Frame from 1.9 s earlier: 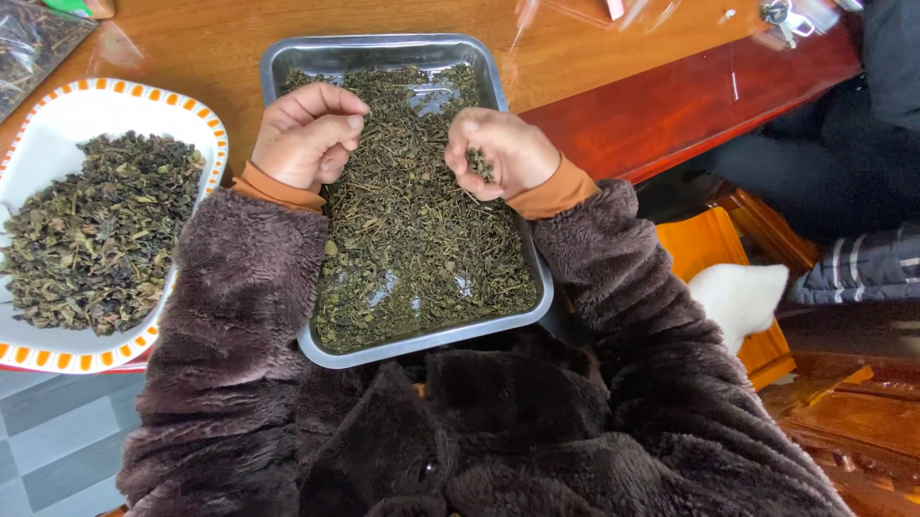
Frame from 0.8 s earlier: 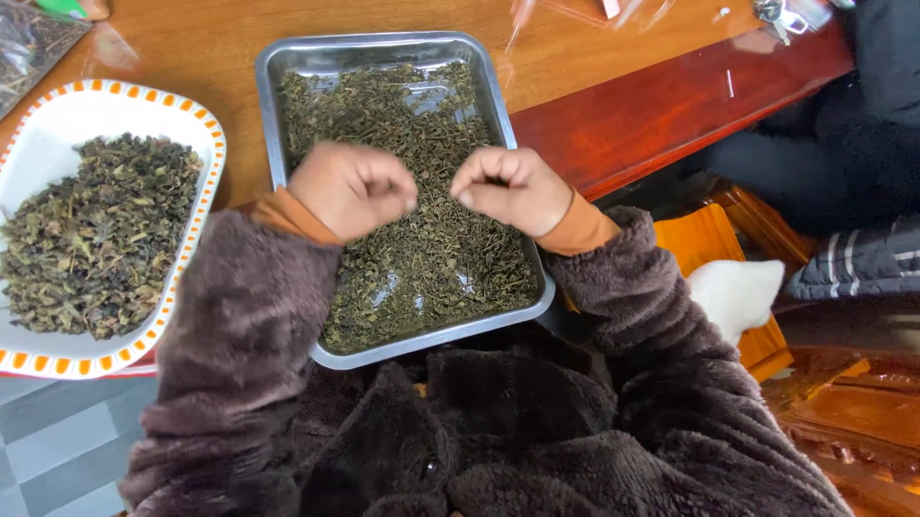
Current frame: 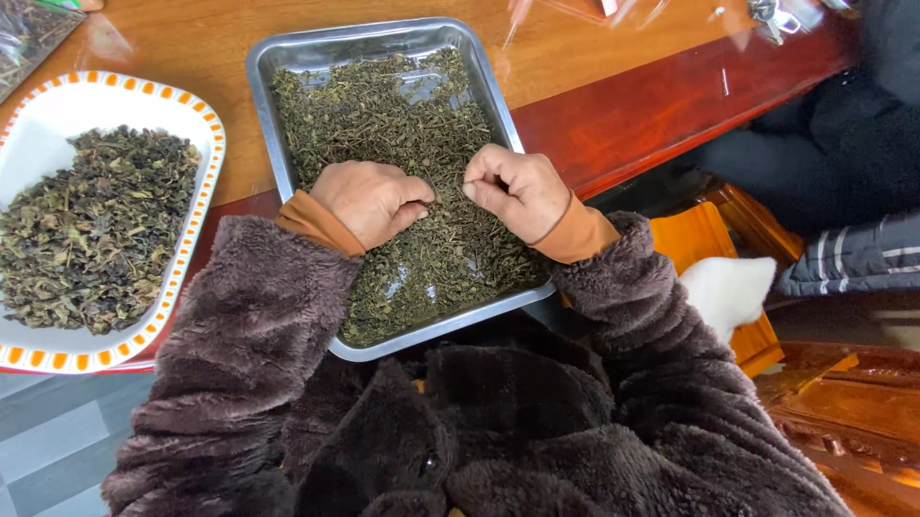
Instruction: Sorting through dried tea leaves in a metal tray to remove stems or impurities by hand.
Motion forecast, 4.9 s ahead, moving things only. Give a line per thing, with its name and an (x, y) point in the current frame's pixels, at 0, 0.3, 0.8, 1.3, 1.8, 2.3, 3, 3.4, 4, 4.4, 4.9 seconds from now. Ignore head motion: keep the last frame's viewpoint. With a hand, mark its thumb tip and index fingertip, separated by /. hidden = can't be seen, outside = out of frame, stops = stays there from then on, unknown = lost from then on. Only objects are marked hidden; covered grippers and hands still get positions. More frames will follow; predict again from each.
left hand: (422, 204)/(426, 212) (422, 199)/(419, 212) (404, 153)/(399, 156) (323, 104)/(323, 120) (293, 87)/(303, 103) (273, 77)/(295, 94) (362, 125)/(363, 122) (371, 131)/(364, 123) (374, 134)/(369, 126) (377, 134)/(370, 125) (385, 137)/(377, 126)
right hand: (465, 186)/(466, 188) (483, 172)/(475, 170) (446, 209)/(446, 205) (417, 95)/(404, 98) (422, 159)/(403, 173) (356, 79)/(342, 78) (430, 155)/(426, 165) (449, 179)/(442, 178) (439, 214)/(428, 222) (454, 188)/(452, 193) (476, 189)/(462, 184)

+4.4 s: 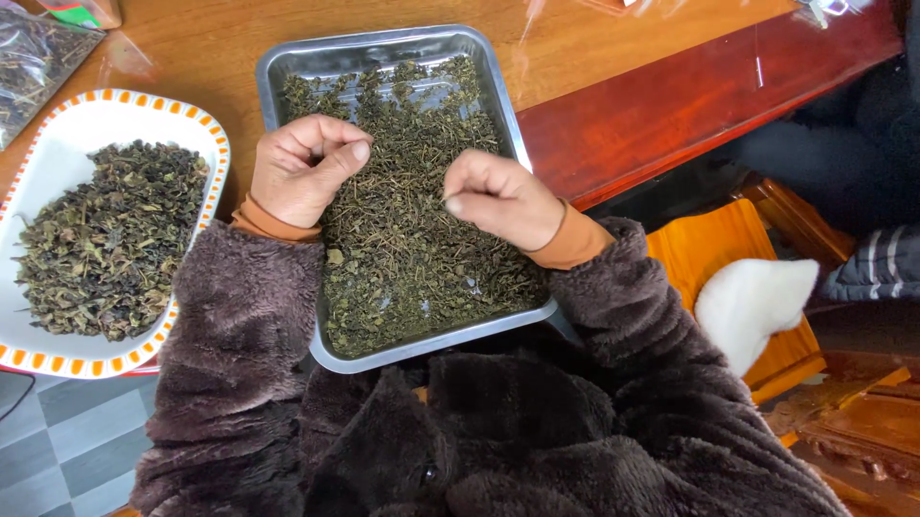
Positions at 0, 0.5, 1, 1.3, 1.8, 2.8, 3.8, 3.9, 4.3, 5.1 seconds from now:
left hand: (372, 142)/(366, 133) (379, 145)/(371, 134) (376, 146)/(369, 137) (367, 189)/(374, 185) (370, 197)/(376, 211) (377, 175)/(386, 175) (341, 161)/(348, 164) (338, 160)/(347, 162) (341, 166)/(358, 171) (401, 229)/(404, 226)
right hand: (451, 195)/(448, 201) (475, 195)/(460, 190) (446, 221)/(445, 228) (463, 192)/(457, 195) (471, 202)/(458, 202) (477, 182)/(465, 195) (429, 201)/(430, 206) (438, 195)/(437, 199) (430, 215)/(421, 216) (468, 176)/(455, 175)

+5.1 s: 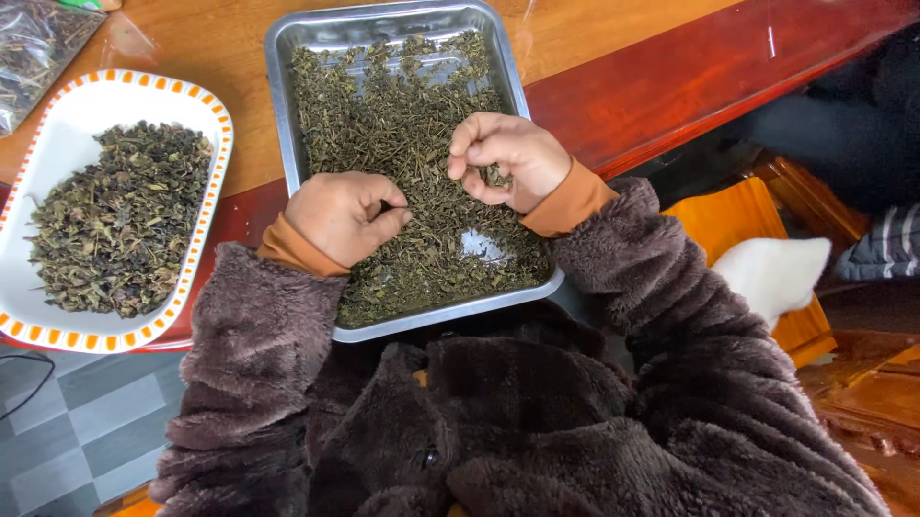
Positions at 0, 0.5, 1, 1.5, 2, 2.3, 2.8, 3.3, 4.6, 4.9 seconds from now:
handful of picked tea leaves: hidden (321, 180) (312, 174) (303, 168) (294, 163) (290, 162) (275, 161) (291, 169) hidden hidden
handful of picked tea leaves: (493, 175) (490, 177) (487, 178) (484, 180) (469, 187) (459, 192) hidden hidden (505, 198) hidden
left hand: (402, 207)/(405, 204) (317, 164)/(323, 155) (375, 163)/(383, 157) (381, 160)/(387, 157) (296, 138)/(295, 129) (288, 132)/(286, 117) (274, 129)/(269, 112) (299, 136)/(300, 126) (421, 215)/(425, 220) (390, 187)/(390, 183)
right hand: (469, 152)/(456, 152) (413, 175)/(406, 175) (409, 183)/(405, 175) (449, 154)/(440, 155) (423, 193)/(426, 197) (416, 175)/(404, 183) (343, 236)/(340, 221) (434, 192)/(435, 204) (477, 171)/(461, 178) (472, 213)/(468, 229)

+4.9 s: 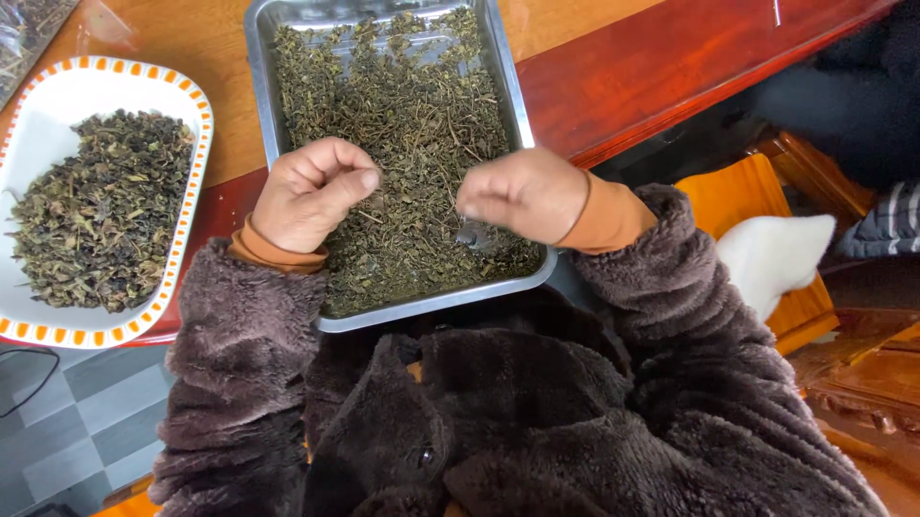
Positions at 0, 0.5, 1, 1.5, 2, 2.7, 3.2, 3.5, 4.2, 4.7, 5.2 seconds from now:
handful of picked tea leaves: hidden (314, 192) (308, 184) (310, 187) (310, 186) (311, 186) (311, 188) (310, 183) (392, 187) (253, 156) hidden
handful of picked tea leaves: hidden hidden hidden (500, 182) hidden hidden hidden (474, 162) hidden hidden hidden
left hand: (376, 174)/(376, 169) (329, 161)/(338, 154) (311, 159)/(323, 154) (317, 157)/(331, 156) (322, 154)/(337, 149) (323, 149)/(339, 144) (323, 150)/(340, 146) (320, 142)/(339, 136) (362, 133)/(385, 150) (252, 103)/(258, 118) outside/(21, 46)
right hand: (461, 198)/(458, 215) (443, 160)/(426, 166) (434, 208)/(427, 216) (464, 146)/(460, 152) (458, 165)/(455, 171) (466, 194)/(459, 196) (457, 154)/(462, 161) (454, 133)/(453, 136) (403, 159)/(345, 164) (504, 205)/(458, 144) (492, 149)/(497, 125)

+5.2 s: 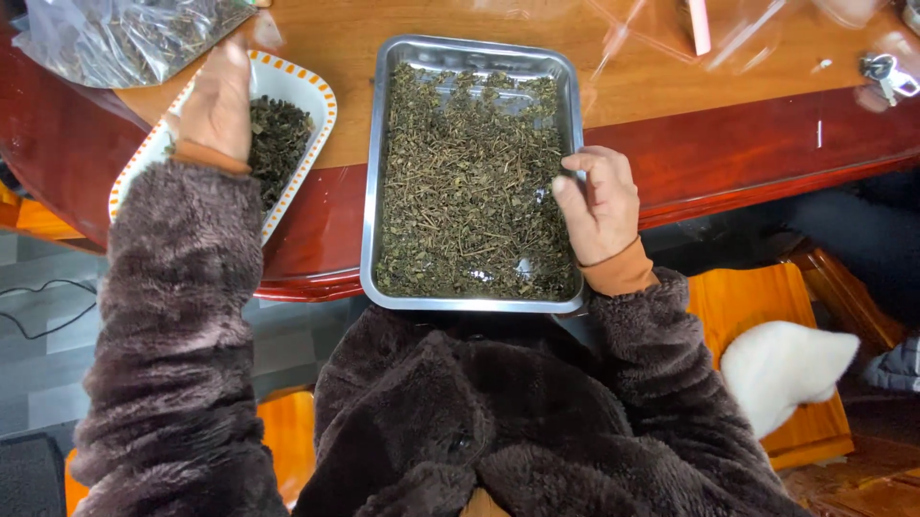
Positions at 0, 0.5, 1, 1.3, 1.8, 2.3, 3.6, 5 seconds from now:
metal tray of tea leaves: (474, 175) (472, 183) (461, 193) (452, 190) (446, 185) (443, 178) stops
white dish with orange-striped rim: (230, 155) (230, 155) (233, 175) (242, 176) (250, 176) (244, 160) stops
left hand: (234, 46)/(238, 33) (232, 190)/(217, 159) (171, 237)/(135, 211) (183, 229)/(127, 201) (181, 232)/(145, 197) (163, 150)/(139, 132) (411, 254)/(411, 220) (415, 279)/(414, 253)
right hand: (561, 182)/(568, 166) (561, 198)/(580, 154) (545, 194)/(559, 147) (537, 195)/(548, 151) (540, 192)/(545, 156) (578, 170)/(571, 162) (487, 70)/(483, 71) (450, 159)/(447, 170)

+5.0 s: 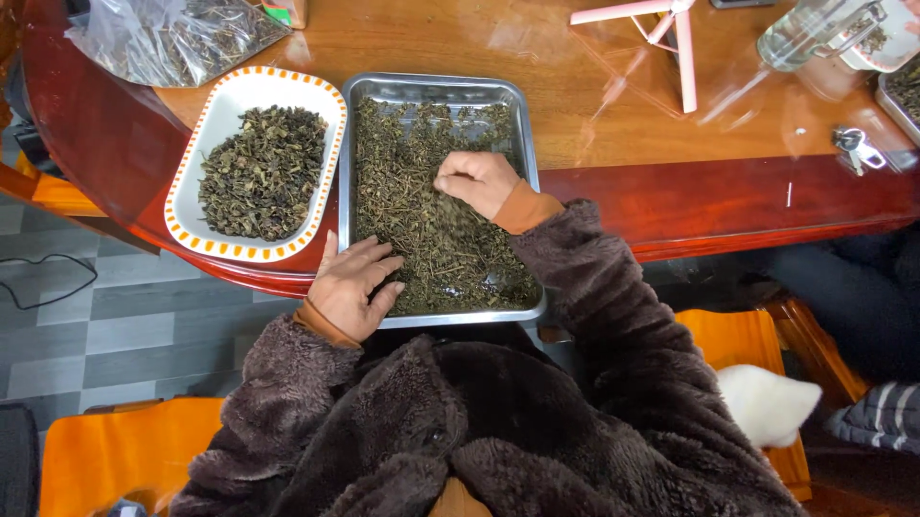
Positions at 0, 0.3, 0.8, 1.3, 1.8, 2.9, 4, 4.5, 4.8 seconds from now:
left hand: (401, 287)/(402, 262) (397, 279)/(398, 257) (449, 245)/(448, 212) (379, 229)/(394, 207) (369, 224)/(382, 204) (389, 215)/(392, 204) (414, 186)/(420, 187) (407, 186)/(415, 188) (406, 184)/(414, 187)
right hand: (444, 179)/(440, 189) (490, 162)/(481, 181) (501, 190)/(494, 180) (457, 223)/(441, 225) (422, 240)/(397, 228) (439, 191)/(440, 195) (462, 200)/(457, 193) (457, 205)/(453, 208) (463, 197)/(463, 197)

